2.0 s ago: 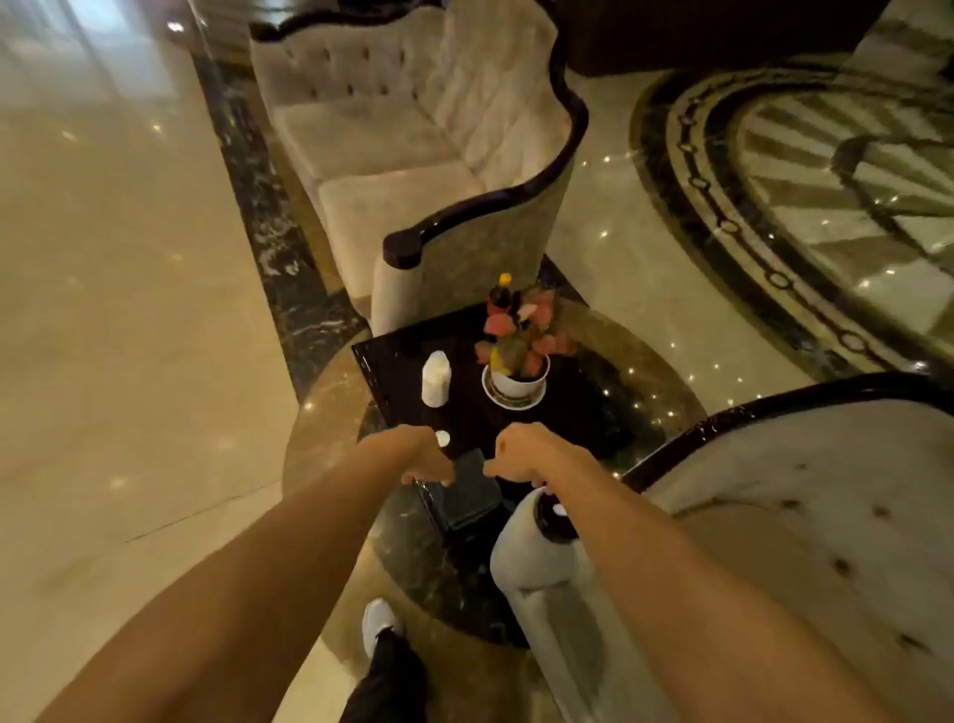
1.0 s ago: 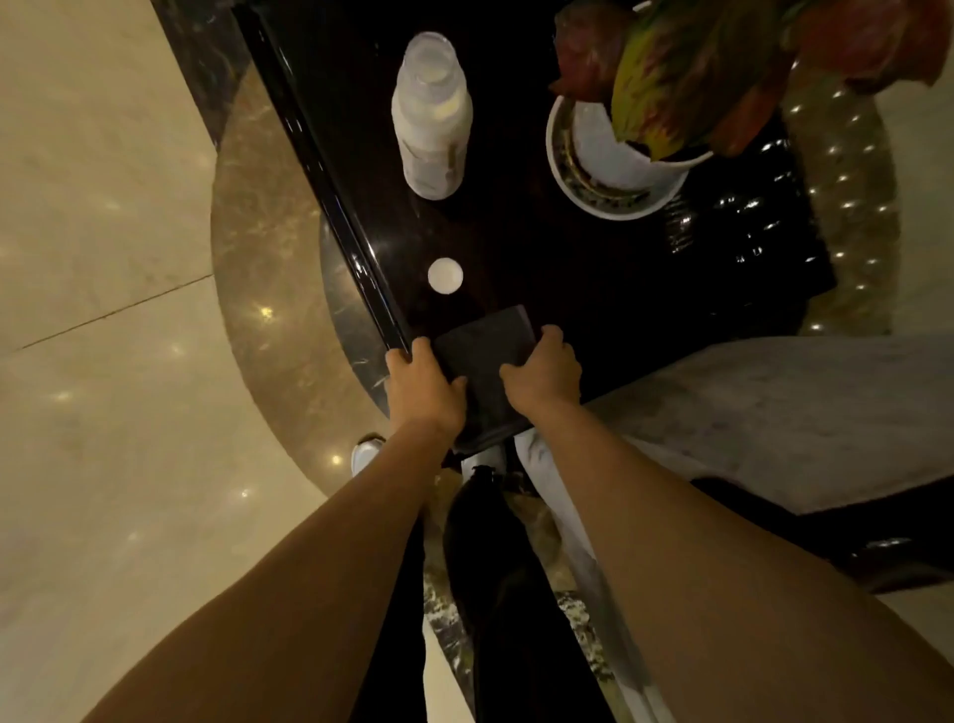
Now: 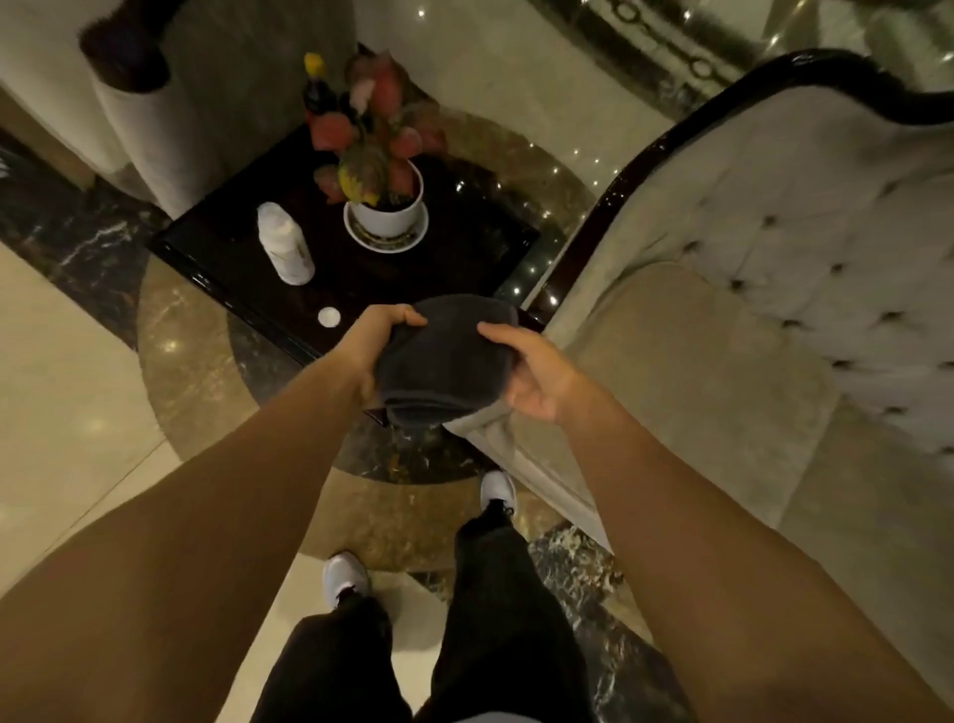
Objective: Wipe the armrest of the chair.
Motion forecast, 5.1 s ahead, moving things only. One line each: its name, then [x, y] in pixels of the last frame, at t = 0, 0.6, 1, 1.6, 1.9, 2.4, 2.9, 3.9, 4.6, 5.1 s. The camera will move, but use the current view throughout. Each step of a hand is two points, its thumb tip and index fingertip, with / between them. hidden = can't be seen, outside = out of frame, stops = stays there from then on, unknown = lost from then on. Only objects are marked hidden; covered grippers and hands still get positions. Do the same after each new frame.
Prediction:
dark gray rag: [446, 356] [512, 328] [526, 310] [535, 304] [546, 292] [588, 242] [573, 259] [594, 265] [613, 212] [659, 175]
left hand: [425, 329]/[444, 335] [479, 313]/[468, 312] [426, 368]/[440, 373] [443, 340]/[460, 347] [456, 321]/[464, 329] [490, 291]/[475, 306] [486, 288]/[474, 306] [556, 317]/[524, 295] [566, 305]/[535, 274] [616, 231]/[593, 187]
right hand: [474, 332]/[465, 327] [542, 311]/[547, 273] [490, 332]/[484, 294] [506, 325]/[505, 283] [531, 314]/[519, 277] [562, 267]/[555, 235] [539, 267]/[541, 259] [581, 277]/[577, 245] [588, 204]/[579, 181] [633, 162]/[627, 142]

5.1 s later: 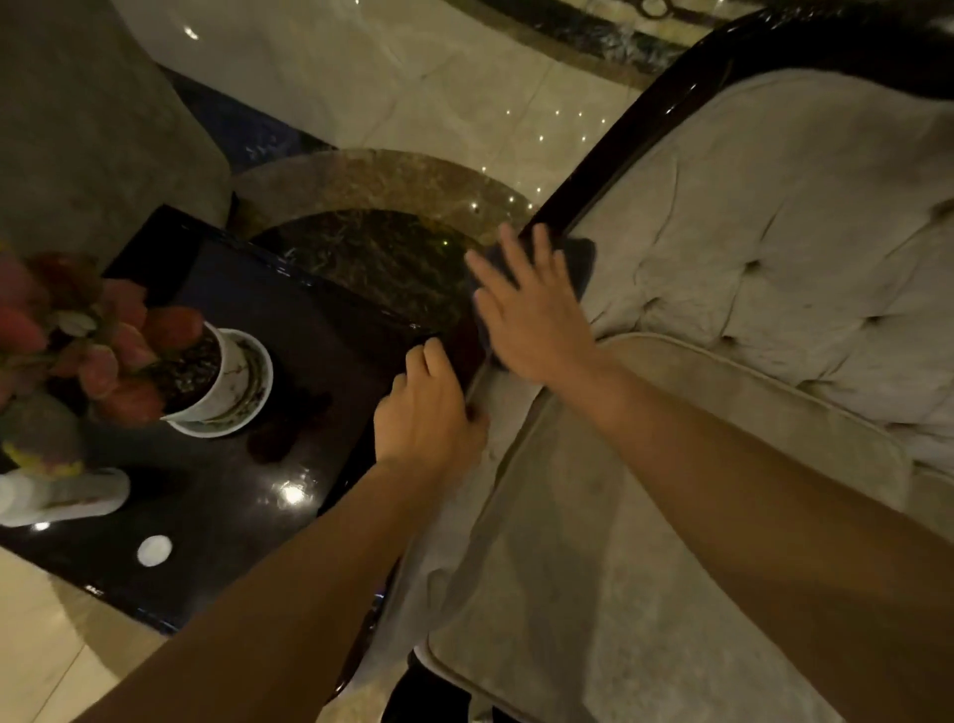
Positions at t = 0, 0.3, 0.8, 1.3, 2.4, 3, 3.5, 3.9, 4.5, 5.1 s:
dark gray rag: [537, 286] [599, 215] [628, 149] [675, 111] outside outside outside outside outside outside
left hand: [483, 401]/[433, 337] [519, 330]/[472, 273] [570, 242]/[521, 209] [571, 226]/[529, 213] [799, 96]/outside outside outside outside outside outside
right hand: [480, 291]/[472, 249] [536, 211]/[532, 178] [580, 190]/[555, 165] [605, 145]/[585, 123] outside outside outside outside outside outside

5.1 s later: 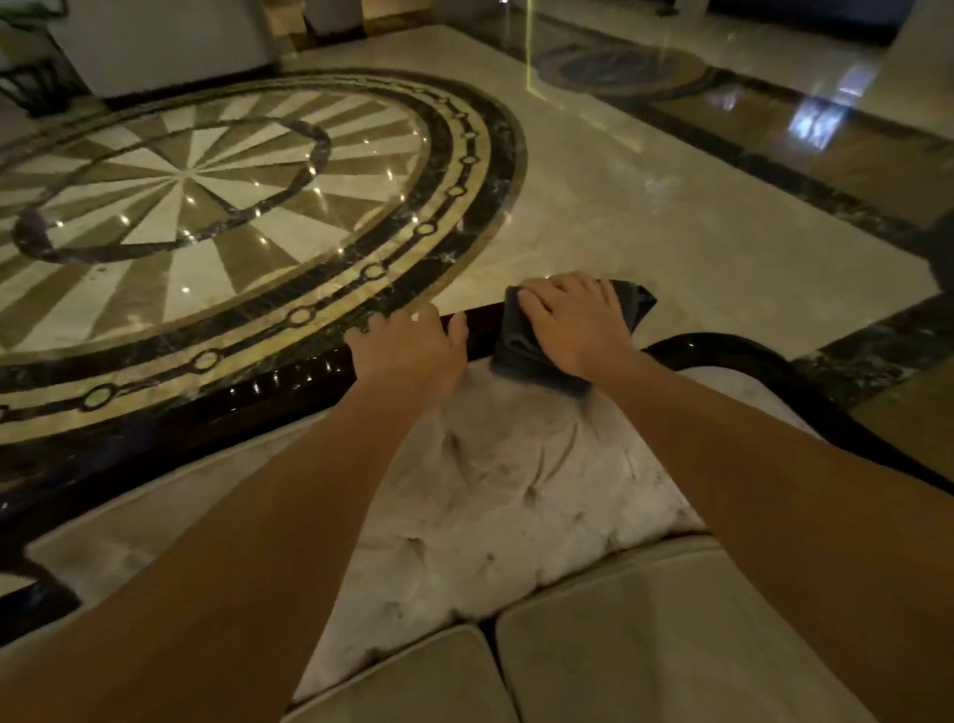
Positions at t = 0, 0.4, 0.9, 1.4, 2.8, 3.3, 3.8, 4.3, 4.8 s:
dark gray rag: [555, 335] [619, 328] [654, 399] [717, 365] outside outside outside outside outside
left hand: [452, 321]/[423, 325] [603, 295]/[567, 299] [659, 368]/[645, 338] [677, 342]/[653, 349] outside outside outside outside outside
right hand: [528, 290]/[522, 292] [634, 280]/[615, 277] [637, 363]/[630, 331] [723, 349]/[714, 334] outside outside outside outside outside

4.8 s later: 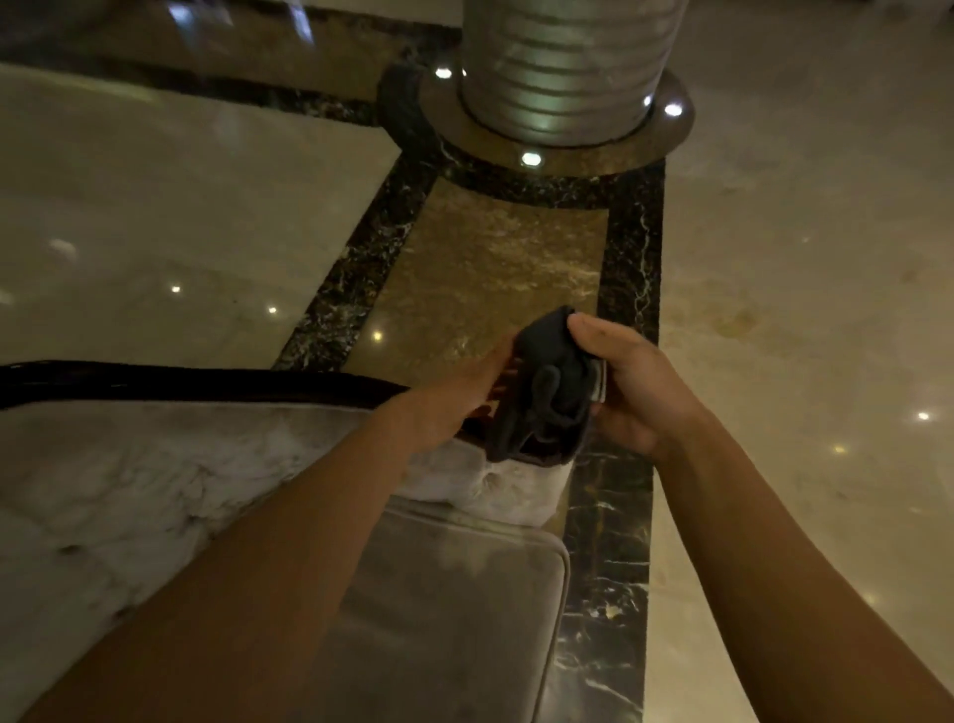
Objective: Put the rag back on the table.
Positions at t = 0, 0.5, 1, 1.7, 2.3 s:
dark gray rag: [546, 391] outside hidden hidden hidden
left hand: [516, 336]/[541, 362] outside unknown

